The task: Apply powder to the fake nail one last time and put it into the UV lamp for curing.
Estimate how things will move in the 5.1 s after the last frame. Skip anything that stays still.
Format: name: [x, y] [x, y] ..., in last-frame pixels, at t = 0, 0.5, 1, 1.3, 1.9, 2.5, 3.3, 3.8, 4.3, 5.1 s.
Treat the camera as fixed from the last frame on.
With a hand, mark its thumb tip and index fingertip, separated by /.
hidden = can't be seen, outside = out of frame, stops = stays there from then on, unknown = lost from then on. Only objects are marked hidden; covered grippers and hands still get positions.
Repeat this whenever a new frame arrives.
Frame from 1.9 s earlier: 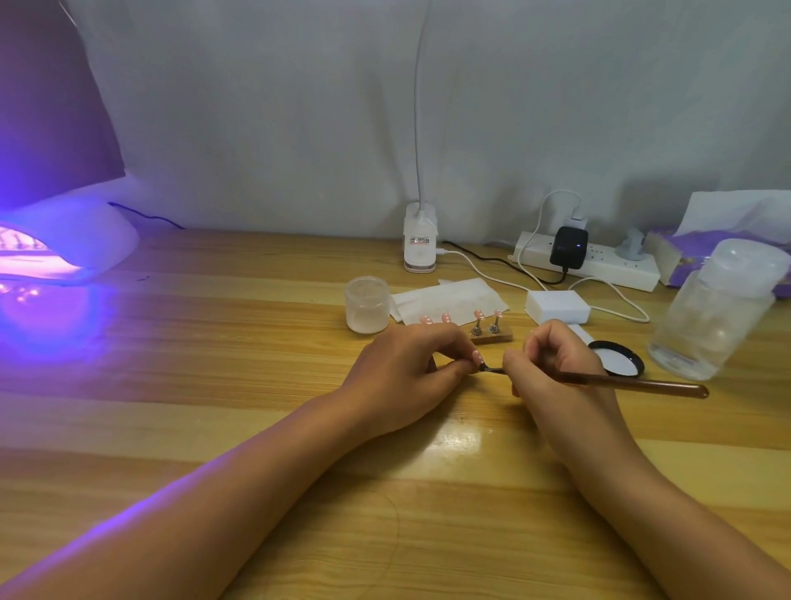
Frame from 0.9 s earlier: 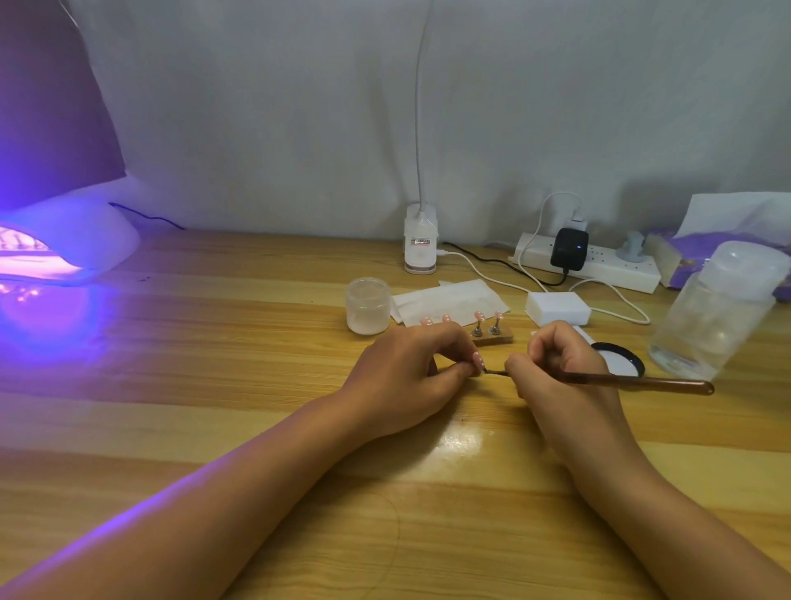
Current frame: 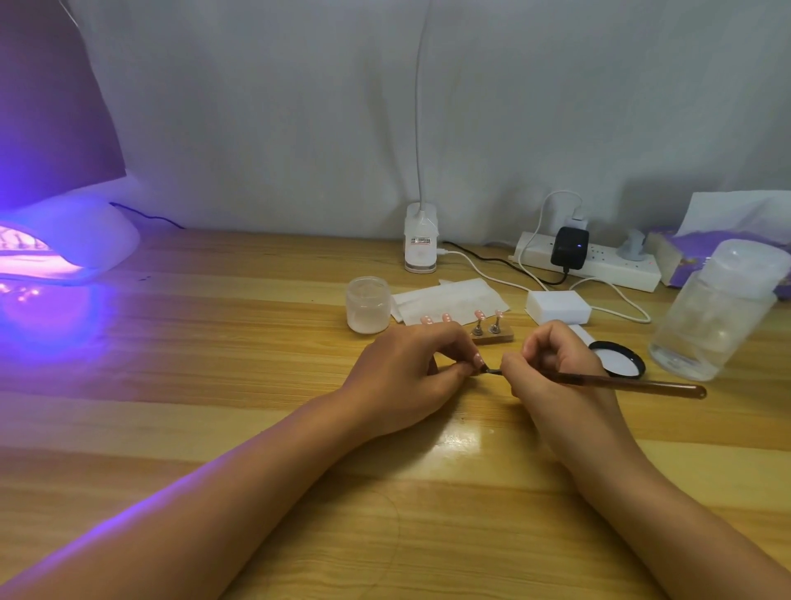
rose-gold nail brush: [593, 381] [609, 368] [616, 376] [603, 369] [599, 370] [591, 380] [540, 388] [549, 384] [546, 386] [530, 387]
wooden nail holder bar with fake nails: [463, 339] [463, 339] [463, 339] [463, 339] [463, 339] [463, 339] [463, 339] [462, 340] [466, 349] [479, 367]
pink fake nail on metal stand: [478, 323] [478, 323] [478, 323] [478, 323] [478, 323] [478, 323] [478, 323] [478, 324] [482, 333] [504, 359]
pink fake nail on metal stand: [497, 322] [497, 322] [497, 322] [497, 322] [497, 322] [497, 322] [497, 323] [497, 324] [499, 328] [517, 351]
left hand: [471, 369]/[481, 364] [472, 370]/[479, 364] [479, 371]/[479, 363] [475, 373]/[479, 364] [479, 372]/[479, 363] [474, 368]/[484, 362] [473, 360]/[483, 351] [448, 338]/[435, 301] [455, 359]/[452, 325] [468, 377]/[481, 350]
right hand: [499, 354]/[513, 358] [520, 320]/[524, 344] [514, 323]/[519, 340] [508, 340]/[517, 362] [511, 337]/[519, 360] [516, 321]/[515, 330] [475, 360]/[491, 320] [486, 353]/[502, 318] [483, 355]/[500, 322] [487, 366]/[491, 321]

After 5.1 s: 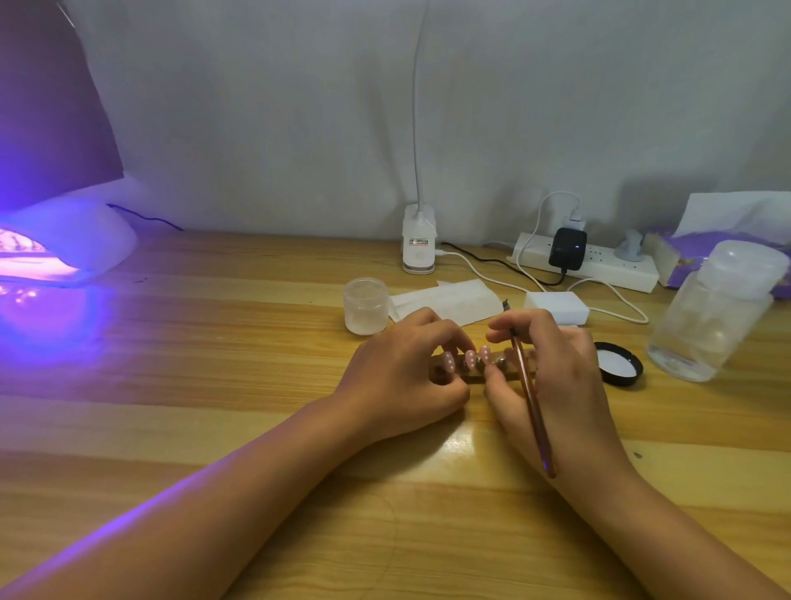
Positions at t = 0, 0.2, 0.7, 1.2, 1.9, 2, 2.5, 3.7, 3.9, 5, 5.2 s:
rose-gold nail brush: [528, 388] [534, 385] [538, 388] [537, 388] [528, 393] [531, 393] [534, 391] [596, 378] [599, 373] [603, 366] [604, 378]
wooden nail holder bar with fake nails: [477, 369] [477, 366] [476, 364] [473, 363] [460, 346] stops
pink fake nail on metal stand: [483, 359] [481, 358] [476, 353] [473, 352] [460, 330] stops
pink fake nail on metal stand: [502, 360] [501, 358] [498, 354] [495, 355] [481, 362] stops
pink fake nail on metal stand: [514, 352] [519, 359] [518, 357] [519, 362] hidden hidden hidden [501, 333] stops
left hand: [466, 379]/[479, 351] [464, 377]/[471, 343] [461, 369]/[459, 334] [455, 363]/[451, 327] [450, 337]/[440, 303] [470, 361]/[467, 336] [473, 377]/[473, 364] [477, 379]/[475, 373] stops
right hand: [485, 368]/[489, 322] [498, 366]/[504, 322] [495, 361]/[509, 326] [489, 363]/[502, 326] [473, 366]/[487, 331] [474, 365]/[488, 330] [468, 367]/[484, 332] [498, 354]/[513, 365] [500, 361]/[516, 368] [504, 356]/[519, 360] [509, 321]/[509, 336]

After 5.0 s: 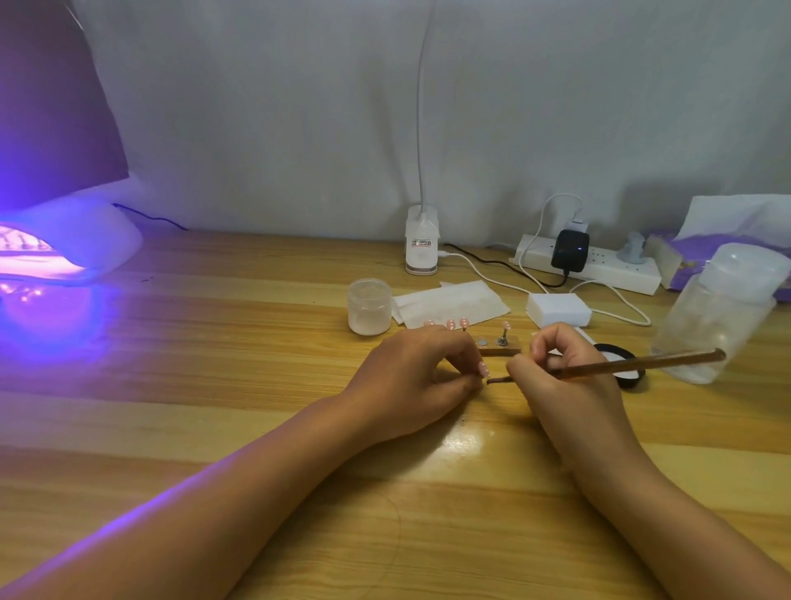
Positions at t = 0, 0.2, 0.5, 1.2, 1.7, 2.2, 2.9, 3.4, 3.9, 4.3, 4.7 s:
rose-gold nail brush: [606, 367] [606, 379] [601, 375] [611, 375] [602, 371] [605, 371] [609, 373] [598, 370] [594, 371] [547, 405] [533, 408]
left hand: [479, 379]/[483, 371] [478, 377]/[482, 369] [476, 377]/[484, 370] [476, 378]/[483, 372] [478, 380]/[478, 374] [476, 380]/[476, 374] [475, 380]/[479, 374] [476, 380]/[476, 373] [474, 380]/[478, 373] [475, 371]/[484, 366] [476, 365]/[484, 353]
right hand: [507, 357]/[522, 361] [513, 322]/[512, 336] [510, 331]/[521, 346] [512, 354]/[528, 363] [509, 361]/[525, 364] [509, 355]/[524, 354] [515, 346]/[526, 361] [504, 362]/[523, 369] [507, 365]/[526, 372] [483, 337]/[493, 328] [472, 366]/[488, 329]

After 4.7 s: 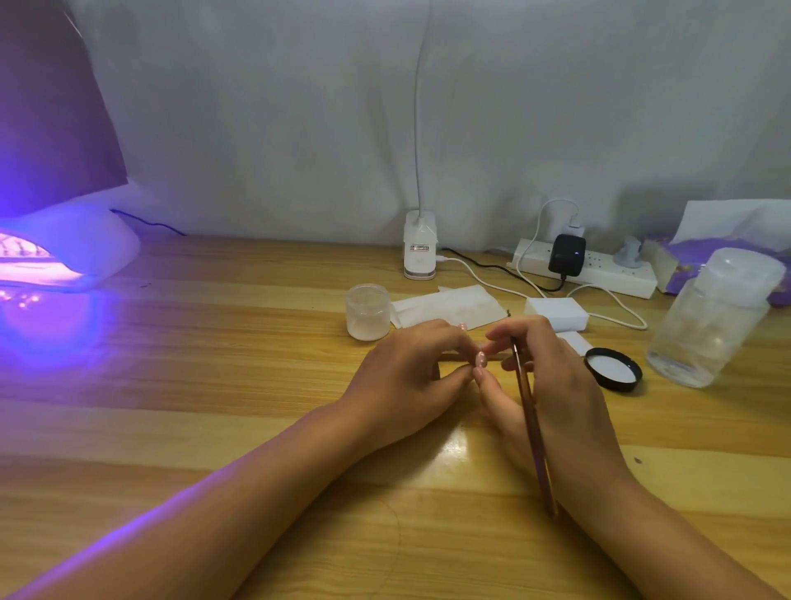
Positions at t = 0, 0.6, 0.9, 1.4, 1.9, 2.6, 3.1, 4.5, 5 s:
rose-gold nail brush: [530, 413] [562, 396] [558, 398] [548, 402] [550, 388] [554, 396] [534, 407] [617, 371] [618, 378]
wooden nail holder bar with fake nails: [462, 355] [461, 351] [464, 356] [476, 370] [475, 369] [463, 355] [455, 346] [462, 346] [462, 346]
pink fake nail on metal stand: [462, 329] [461, 337] [464, 344] [478, 361] [476, 359] [461, 343] [455, 332] stops
pink fake nail on metal stand: [480, 361] [514, 345] [504, 353] [499, 358] [497, 358] [480, 340] [472, 330] stops
pink fake nail on metal stand: [501, 338] [501, 338] [503, 341] [518, 361] [518, 359] [512, 359] [488, 373] [480, 376] [476, 374]
left hand: [474, 370]/[482, 358] [452, 351]/[440, 312] [450, 358]/[446, 321] [461, 377]/[473, 354] [462, 374]/[472, 349] [445, 353]/[449, 323] [451, 347]/[435, 297] [477, 383]/[484, 373] [472, 381]/[476, 374]
right hand: [470, 371]/[485, 334] [500, 352]/[524, 316] [494, 357]/[518, 323] [494, 363]/[510, 326] [510, 366]/[521, 321] [515, 361]/[523, 330] [482, 373]/[491, 337] [519, 325]/[507, 354] [508, 355]/[523, 369]

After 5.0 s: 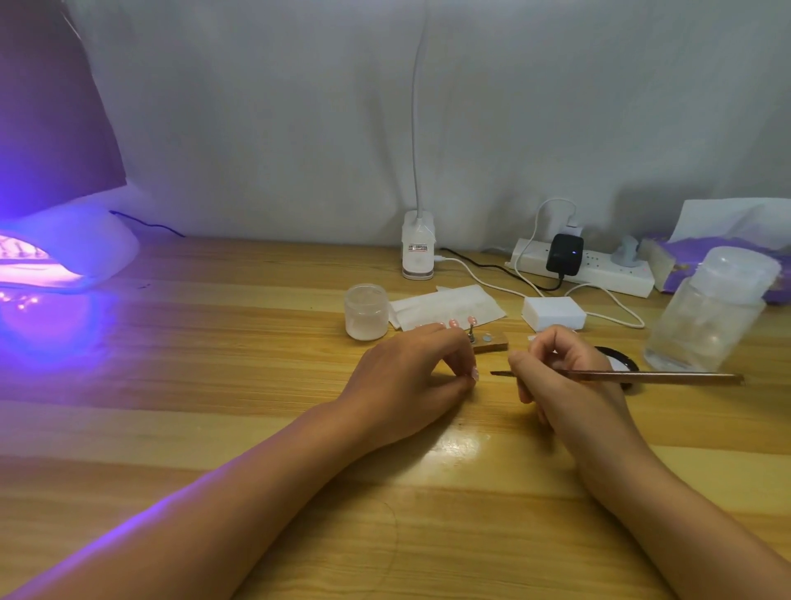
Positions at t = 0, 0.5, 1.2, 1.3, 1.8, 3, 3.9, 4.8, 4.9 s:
rose-gold nail brush: [615, 376] [588, 392] [606, 390] [595, 392] [587, 400] [591, 379] [598, 381] [578, 379] [572, 382]
right hand: [506, 355]/[521, 368] [482, 362]/[499, 371] [493, 354]/[507, 366] [486, 351]/[501, 363] [479, 361]/[496, 371] [496, 350]/[513, 365] [499, 367]/[514, 374] [497, 359]/[509, 366] [493, 358]/[507, 368]

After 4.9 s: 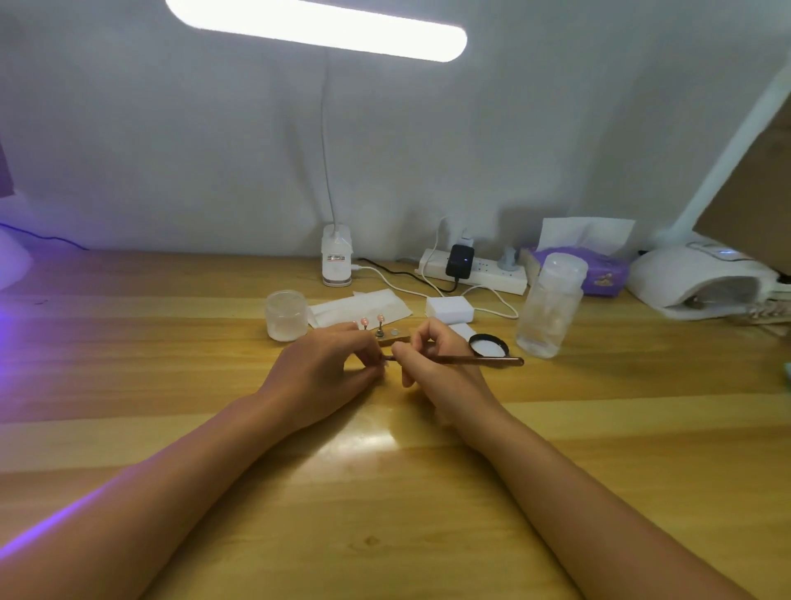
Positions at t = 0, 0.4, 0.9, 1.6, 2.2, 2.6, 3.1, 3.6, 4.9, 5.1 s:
rose-gold nail brush: [452, 359] [461, 355] [464, 353] [408, 380] [422, 369] [433, 361] [437, 358] [452, 342] [439, 372] [432, 373]
wooden nail holder bar with fake nails: [374, 340] [374, 340] [374, 340] [374, 340] [374, 340] [367, 340] [395, 356] stops
pink fake nail on metal stand: [365, 324] [365, 324] [365, 324] [365, 324] [365, 324] [365, 328] [394, 345] stops
pink fake nail on metal stand: [381, 327] [381, 327] [381, 327] [381, 327] [381, 327] [381, 325] [411, 342] [406, 341] hidden hidden
pink fake nail on metal stand: [381, 360] [386, 362] [384, 364] [383, 350] [412, 337] [425, 331] [427, 338] [422, 340] hidden hidden
left hand: [380, 371]/[380, 366] [383, 369]/[384, 364] [381, 369]/[381, 364] [387, 362]/[378, 332] [382, 354]/[361, 308] [351, 341]/[338, 321] [373, 361]/[370, 340] [370, 360]/[367, 346] [375, 358]/[374, 338] [371, 357]/[365, 342]
right hand: [394, 345]/[404, 352] [402, 351]/[411, 354] [402, 353]/[414, 359] [378, 356]/[384, 327] [400, 347]/[411, 320] [412, 336]/[425, 312] [420, 340]/[433, 315] [428, 309]/[429, 305] [387, 350]/[398, 345] [390, 342]/[396, 333]

